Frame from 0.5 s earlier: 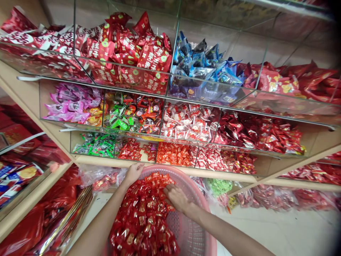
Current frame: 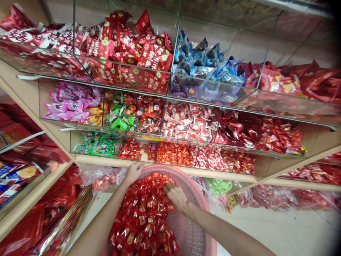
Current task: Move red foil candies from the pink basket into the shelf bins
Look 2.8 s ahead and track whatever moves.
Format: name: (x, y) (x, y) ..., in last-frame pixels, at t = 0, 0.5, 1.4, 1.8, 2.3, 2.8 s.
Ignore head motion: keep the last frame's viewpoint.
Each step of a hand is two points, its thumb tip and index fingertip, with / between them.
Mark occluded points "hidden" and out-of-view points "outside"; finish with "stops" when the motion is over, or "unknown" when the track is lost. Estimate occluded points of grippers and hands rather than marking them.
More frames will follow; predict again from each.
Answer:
small red foil candy: hidden hidden hidden (168, 178) (160, 185) (163, 187)
left hand: (143, 166)/(146, 164) (143, 166)/(145, 164) (142, 166)/(145, 164) (148, 171)/(150, 169) (159, 183)/(158, 183) (164, 191)/(163, 188)
right hand: (167, 194)/(165, 192) (165, 173)/(166, 172) (168, 159)/(168, 161) (168, 178)/(168, 180) (162, 186)/(161, 189) (168, 182)/(166, 185)

